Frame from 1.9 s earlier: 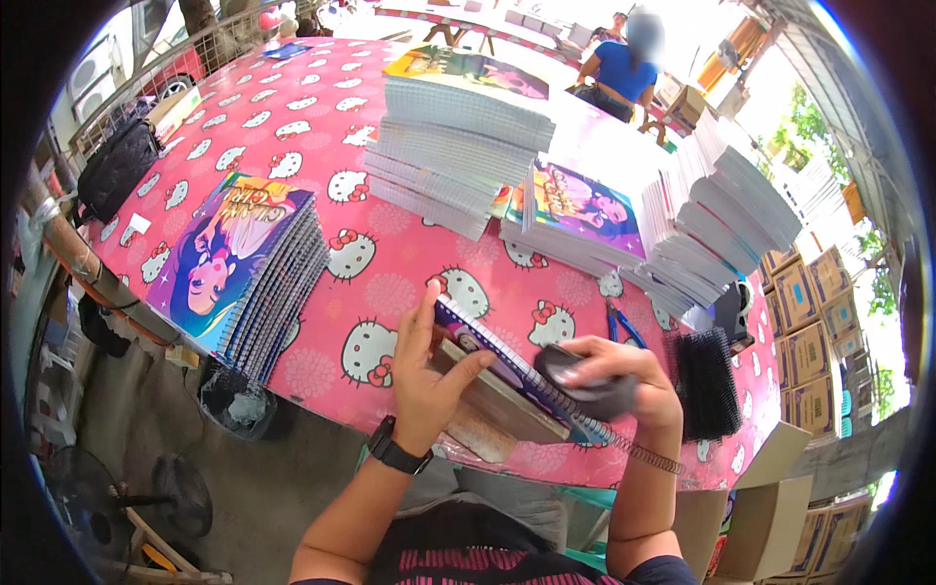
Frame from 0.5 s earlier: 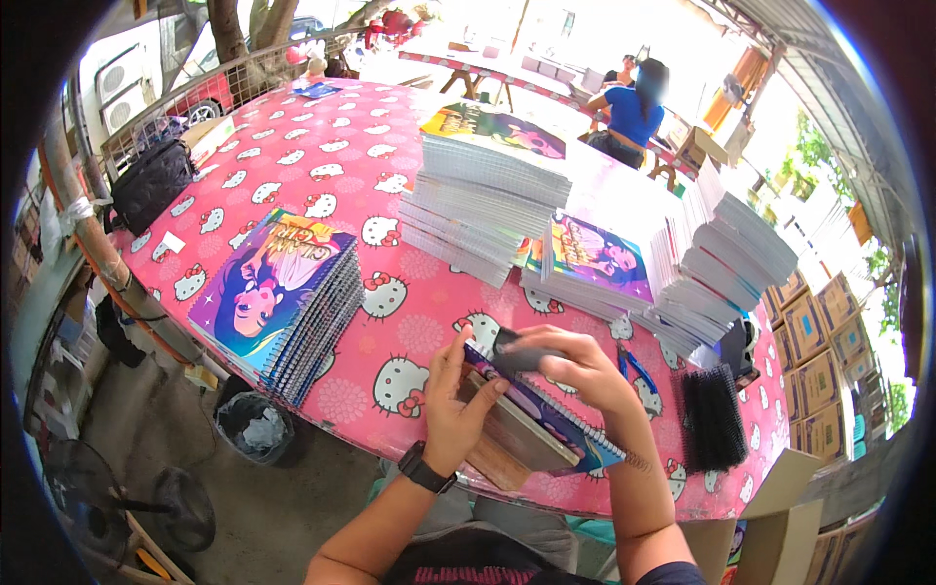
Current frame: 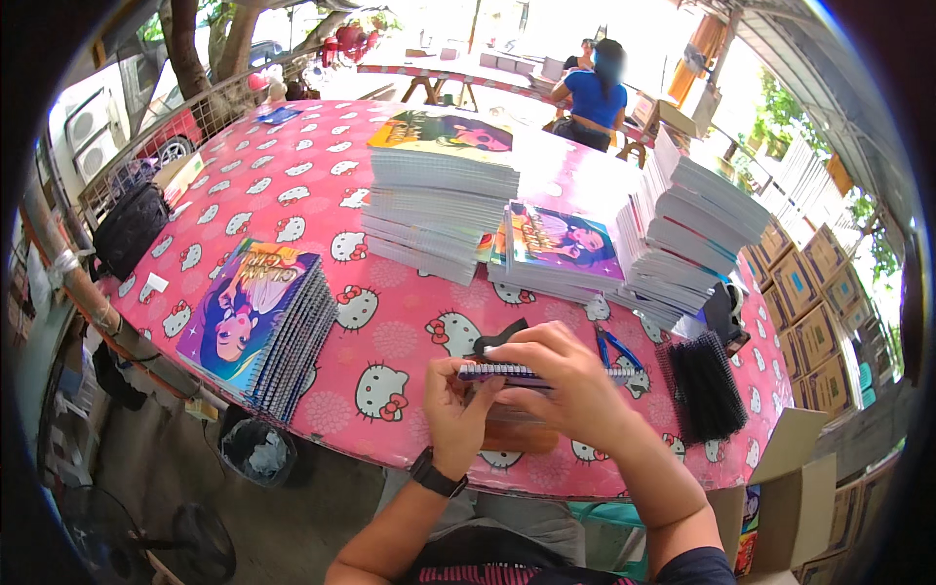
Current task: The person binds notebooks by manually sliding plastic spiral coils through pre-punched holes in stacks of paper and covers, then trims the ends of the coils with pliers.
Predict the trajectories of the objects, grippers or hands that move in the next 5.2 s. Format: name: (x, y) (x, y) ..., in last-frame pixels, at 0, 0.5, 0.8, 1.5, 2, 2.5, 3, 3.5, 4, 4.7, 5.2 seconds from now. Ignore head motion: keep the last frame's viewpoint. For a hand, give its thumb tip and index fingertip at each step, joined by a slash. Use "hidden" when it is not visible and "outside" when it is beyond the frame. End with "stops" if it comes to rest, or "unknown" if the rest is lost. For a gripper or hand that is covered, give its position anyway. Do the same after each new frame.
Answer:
Glam Girl notebook: (529, 377) (544, 383) (547, 378) (228, 263) (244, 308) stops
Glam Girl notebook: (563, 240) (563, 240) (563, 240) (563, 240) (563, 240) (555, 285) (547, 354) (564, 349) (539, 377) (481, 375) (467, 378)
left hand: (496, 379)/(471, 364) (478, 383)/(470, 369) (483, 381)/(476, 370) (182, 325)/(182, 321) (194, 344)/(172, 338) (370, 382)/(402, 348) (453, 381)/(434, 361) (492, 359)/(483, 333) (478, 375)/(452, 315) (393, 335)/(398, 327) (391, 335)/(395, 332)
right hand: (503, 398)/(498, 350) (472, 392)/(477, 367) (478, 389)/(485, 370) (480, 275)/(514, 167) (575, 270)/(581, 240) (582, 319)/(572, 290) (594, 397)/(595, 351) (600, 395)/(600, 374) (586, 409)/(590, 381) (543, 374)/(533, 357) (649, 390)/(663, 380)

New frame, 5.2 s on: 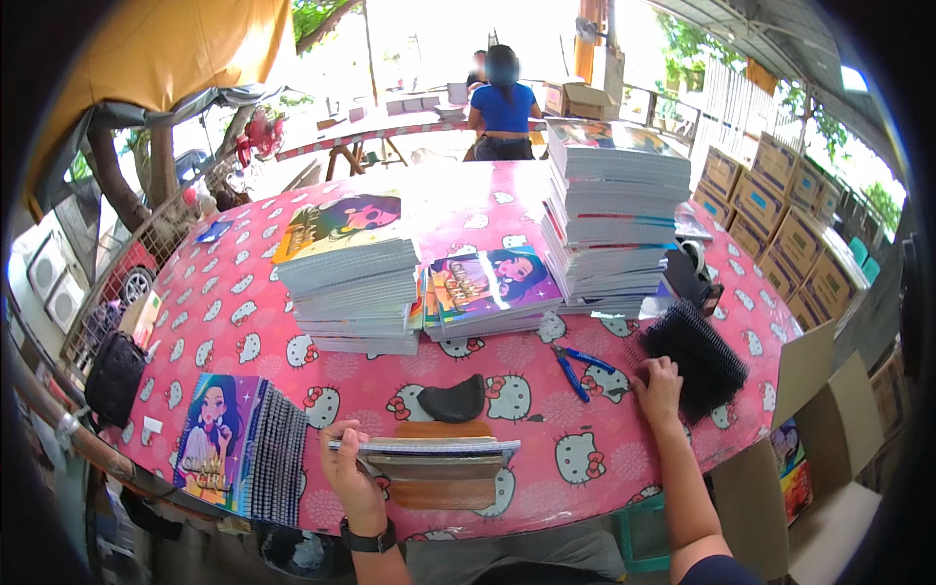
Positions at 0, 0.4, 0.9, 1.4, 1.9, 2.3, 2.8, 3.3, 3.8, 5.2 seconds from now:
Glam Girl notebook: (427, 448) (421, 451) (427, 440) (432, 432) (429, 431) (430, 446) (432, 443) (439, 443) (432, 447) (454, 434)
black rubber pad: (453, 399) (453, 399) (453, 399) (453, 399) (453, 399) (453, 399) (462, 397) (509, 409) (517, 422) (457, 405)
wooden notebook stand: (442, 469) (442, 469) (442, 469) (406, 456) (400, 454) (408, 472) (410, 468) (410, 468) (410, 468) (448, 473)
black spiral coil: hidden (644, 358) (573, 426) (558, 438) (566, 454) (564, 459) (557, 457) (576, 458) (575, 443) (535, 420)
left hand: (346, 430)/(350, 425) (434, 457)/(372, 426) (520, 443)/(500, 436) (522, 464)/(511, 438) (508, 454)/(500, 438) (525, 460)/(518, 447) (527, 454)/(522, 443) (525, 455)/(516, 447) (501, 460)/(471, 437) (419, 432)/(369, 401)
right hand: (636, 381)/(646, 366) (639, 364)/(641, 347) (557, 437)/(538, 415) (532, 459)/(521, 442) (542, 466)/(530, 443) (542, 445)/(521, 417) (485, 389)/(479, 373) (517, 442)/(509, 401) (539, 437)/(517, 421) (497, 422)/(483, 391)

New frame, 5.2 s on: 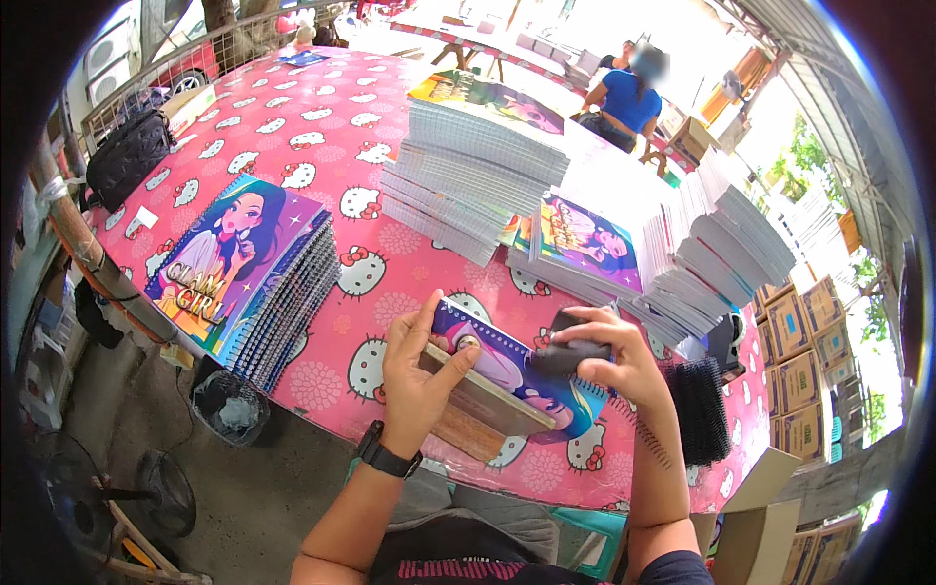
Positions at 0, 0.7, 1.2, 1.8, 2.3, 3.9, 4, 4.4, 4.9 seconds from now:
Glam Girl notebook: (515, 373) (514, 392) (516, 391) (517, 381) (521, 385) (467, 303) (419, 298) (250, 244) (259, 264)
black rubber pad: (570, 348) (568, 363) (570, 362) (516, 329) (510, 321) (581, 384) stops
black spiral coil: (614, 398) (592, 430) (577, 418) (544, 390) (538, 386) hidden hidden hidden hidden
left hand: (478, 353)/(439, 294) (483, 378)/(437, 305) (457, 342)/(446, 302) (458, 343)/(447, 303) (458, 347)/(448, 306) (564, 295)/(528, 174) (514, 269)/(438, 88) (173, 337)/(171, 297) (149, 265)/(178, 252)
right hand: (594, 384)/(563, 344) (582, 380)/(553, 364) (600, 380)/(541, 360) (530, 334)/(514, 332) (521, 327)/(501, 317) (625, 274)/(678, 168) (576, 236)/(618, 84) (347, 111)/(363, 92) (333, 205)/(328, 198)

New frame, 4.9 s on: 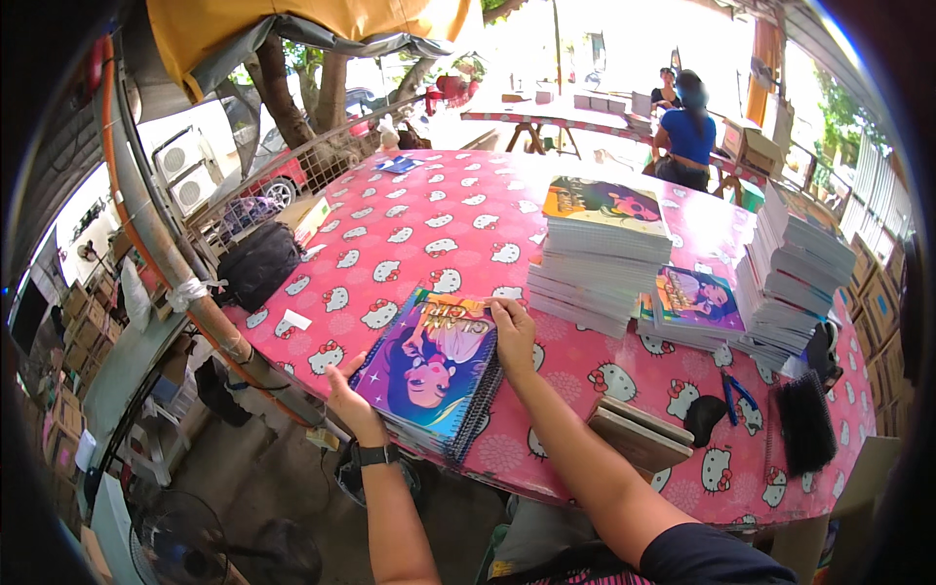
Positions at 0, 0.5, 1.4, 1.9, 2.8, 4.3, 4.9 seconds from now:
Glam Girl notebook: (698, 298) (698, 298) (698, 298) (698, 298) (690, 305) (707, 389) (659, 401)
wooden notebook stand: (638, 439) (638, 439) (638, 439) (638, 439) (662, 427) (617, 423) (617, 423)
left hand: (331, 363)/(355, 352) (326, 363)/(347, 351) outside unknown

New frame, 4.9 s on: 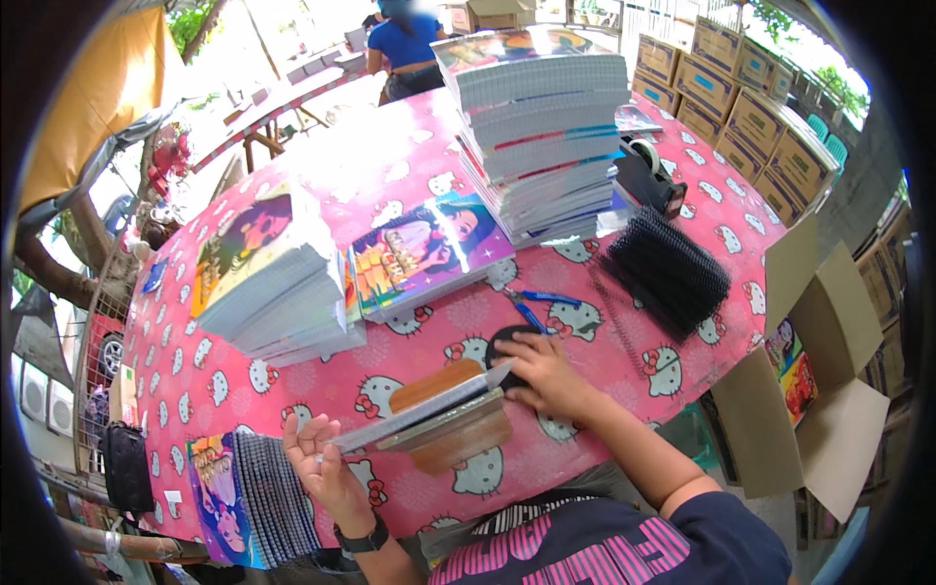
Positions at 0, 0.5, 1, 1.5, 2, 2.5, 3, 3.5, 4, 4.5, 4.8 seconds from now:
Glam Girl notebook: (421, 412) (433, 417) (433, 415) (423, 413) (416, 414) (409, 418) (406, 422) (403, 424) (410, 427) (412, 416) (411, 424)
black rubber pad: (509, 351) (521, 329) stops
black spiral coil: hidden hidden (639, 280) (571, 362) (557, 378) (559, 374) (557, 382) (560, 376) (564, 399) (566, 402) (574, 414)
left hand: (332, 441)/(303, 413) (323, 421)/(326, 400) (338, 421)/(345, 407) (532, 398)/(491, 385) (523, 390)/(505, 373) (501, 405)/(497, 400) (500, 410)/(501, 406) (503, 408)/(501, 397) (498, 425)/(502, 420) (510, 411)/(511, 394) (517, 419)/(518, 402)
right hand: (515, 391)/(500, 363) (482, 402)/(473, 384) (643, 275)/(638, 254) (556, 376)/(538, 354) (542, 390)/(520, 378) (543, 380)/(521, 376) (544, 387)/(518, 383) (541, 393)/(522, 374) (537, 414)/(516, 404) (537, 395)/(508, 368) (520, 335)/(515, 295)

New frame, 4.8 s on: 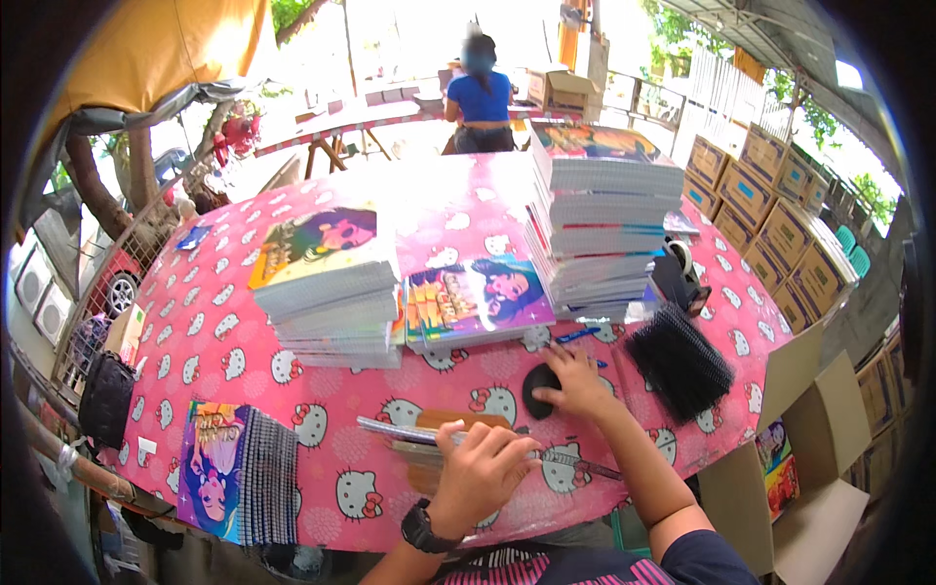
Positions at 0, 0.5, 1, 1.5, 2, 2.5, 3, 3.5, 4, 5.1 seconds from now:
Glam Girl notebook: (446, 440) (442, 437) (441, 438) (442, 436) (442, 438) (438, 443) (452, 438) (460, 434) (469, 435) (475, 433)
black rubber pad: (541, 390) (559, 419) (549, 427) (563, 416) (547, 432) (516, 421) (504, 399) (474, 392) (461, 400) (449, 395)
black spiral coil: (579, 464) (583, 459) (578, 463) (595, 442) (574, 454) (566, 453) (523, 431) (514, 433) (503, 431) (488, 433)
left hand: (528, 461)/(533, 445) (529, 452)/(531, 442) (523, 454)/(526, 444) (529, 454)/(522, 433) (505, 457)/(486, 416) (478, 452)/(451, 406) (408, 433)/(365, 399) (420, 435)/(370, 401) (393, 425)/(391, 402) (397, 419)/(402, 404)
right hand: (537, 395)/(539, 359) (577, 431)/(570, 412) (541, 459)/(546, 417) (599, 414)/(550, 407) (558, 436)/(539, 421) (530, 440)/(514, 416) (515, 414)/(508, 392) (487, 420)/(476, 397) (470, 416)/(459, 392) (463, 408)/(454, 392)

